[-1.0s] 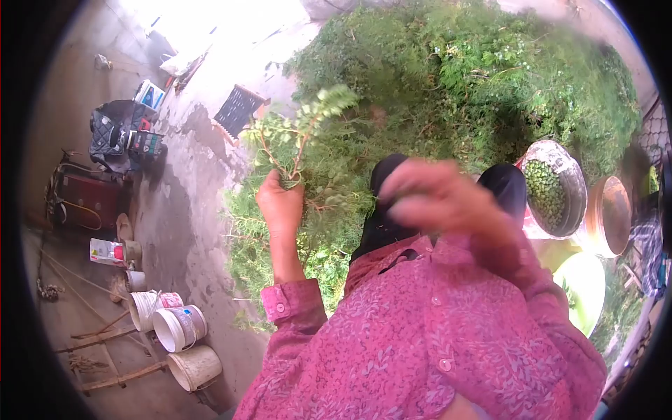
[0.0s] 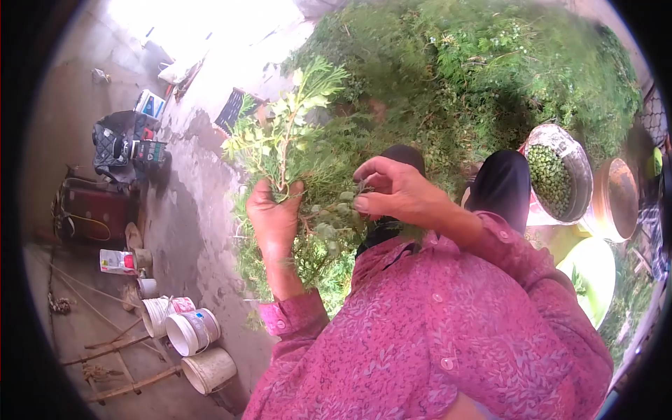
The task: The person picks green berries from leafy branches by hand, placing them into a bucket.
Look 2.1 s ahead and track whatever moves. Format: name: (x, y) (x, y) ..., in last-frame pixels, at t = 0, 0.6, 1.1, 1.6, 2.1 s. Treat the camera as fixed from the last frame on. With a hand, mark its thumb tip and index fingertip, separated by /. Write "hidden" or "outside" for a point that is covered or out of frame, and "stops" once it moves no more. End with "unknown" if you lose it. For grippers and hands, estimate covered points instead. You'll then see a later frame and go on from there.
leafy green branch with berries: (291, 168) (289, 175) (272, 192) (286, 186) (284, 191)
left hand: (300, 182)/(291, 177) (293, 190)/(285, 188) (265, 203)/(257, 192) (278, 192)/(265, 178) (288, 190)/(275, 176)
right hand: (359, 204)/(357, 181) (345, 212)/(339, 201) (492, 123)/(487, 118) (485, 120)/(477, 109) (342, 233)/(339, 221)

